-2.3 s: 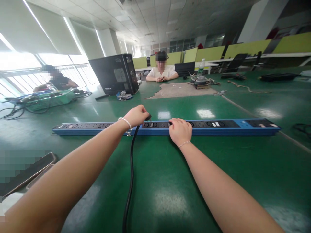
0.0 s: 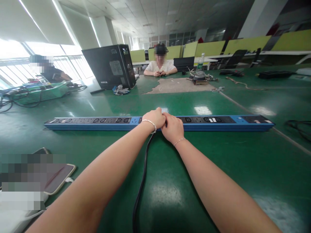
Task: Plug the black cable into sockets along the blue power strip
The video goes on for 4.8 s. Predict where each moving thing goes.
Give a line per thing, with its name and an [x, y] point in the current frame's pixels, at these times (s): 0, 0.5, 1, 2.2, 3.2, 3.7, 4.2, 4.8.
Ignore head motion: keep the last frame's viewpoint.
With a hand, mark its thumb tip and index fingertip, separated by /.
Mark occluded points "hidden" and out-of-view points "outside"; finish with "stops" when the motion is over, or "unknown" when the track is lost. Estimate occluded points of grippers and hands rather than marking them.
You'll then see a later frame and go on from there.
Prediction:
black power cable with plug: [160, 121] [160, 122] [160, 120] [162, 119] [162, 119] [169, 105] [203, 116] [202, 117]
left hand: [163, 115]/[161, 115] [154, 119]/[154, 117] stops
right hand: [164, 122]/[162, 114] [157, 122]/[156, 115] [159, 120]/[158, 114] [160, 120]/[159, 115] [159, 120]/[159, 115] [165, 106]/[166, 98] [202, 111]/[199, 110] [199, 115]/[196, 114]

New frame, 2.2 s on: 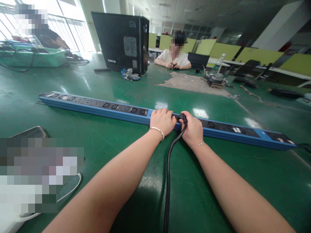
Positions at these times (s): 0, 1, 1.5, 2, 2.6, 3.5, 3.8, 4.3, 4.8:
black power cable with plug: [183, 118] [184, 119] [207, 105] [228, 123] [227, 124] [230, 127] [228, 127] stops
right hand: [181, 119]/[180, 113] [181, 119]/[180, 113] [202, 106]/[203, 97] [230, 118]/[224, 117] [225, 122]/[220, 120] [223, 126]/[222, 119] stops

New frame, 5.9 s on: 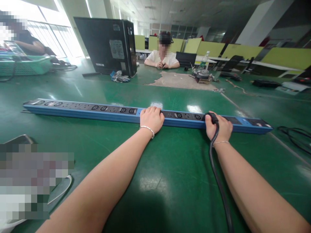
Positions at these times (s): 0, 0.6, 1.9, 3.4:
black power cable with plug: [213, 118] [213, 118] [215, 118] [243, 118]
right hand: [209, 117]/[210, 113] [209, 117]/[210, 112] [212, 115]/[210, 113] [243, 117]/[240, 117]

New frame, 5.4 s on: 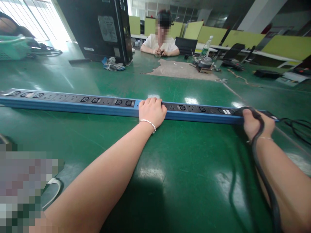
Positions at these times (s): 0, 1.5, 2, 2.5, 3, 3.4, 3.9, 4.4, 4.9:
black power cable with plug: [248, 112] [284, 112] [269, 114] [260, 110] [257, 111] [257, 112] [257, 113] [256, 109] [250, 109]
right hand: [247, 112]/[247, 111] [292, 109]/[284, 110] [272, 113]/[273, 112] [259, 110]/[259, 108] [256, 111]/[256, 111] [256, 113]/[254, 113] [256, 113]/[254, 112] [256, 109]/[252, 110] [248, 108]/[247, 108]

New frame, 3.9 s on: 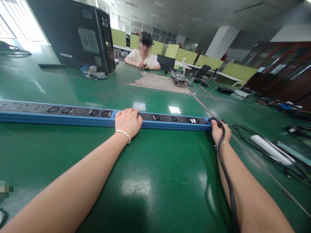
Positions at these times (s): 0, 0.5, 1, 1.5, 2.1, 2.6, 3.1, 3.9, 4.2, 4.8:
black power cable with plug: [214, 121] [213, 118] [209, 118] [208, 120] [207, 120] [208, 121] [200, 116] [187, 118] stops
right hand: [213, 121]/[213, 121] [212, 118]/[211, 119] [207, 118]/[207, 117] [207, 119]/[207, 120] [206, 121]/[206, 120] [208, 120]/[208, 120] [202, 114]/[201, 112] [187, 116]/[188, 114] [185, 119]/[186, 114] [185, 120]/[185, 115]

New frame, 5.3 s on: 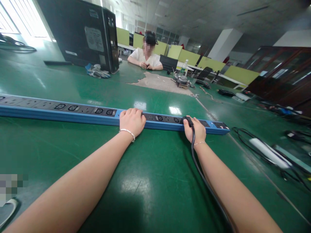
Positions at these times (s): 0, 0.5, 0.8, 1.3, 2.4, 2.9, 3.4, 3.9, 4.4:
black power cable with plug: [189, 120] [188, 120] [187, 116] [156, 114] [155, 111] [153, 113] [155, 114] [155, 114] [152, 114]
right hand: [185, 121]/[186, 117] [188, 119]/[187, 117] [188, 116]/[185, 114] [155, 110]/[153, 115] [155, 109]/[154, 116] [151, 110]/[153, 116] [152, 112]/[155, 114] [152, 113]/[155, 112] [149, 114]/[154, 110]

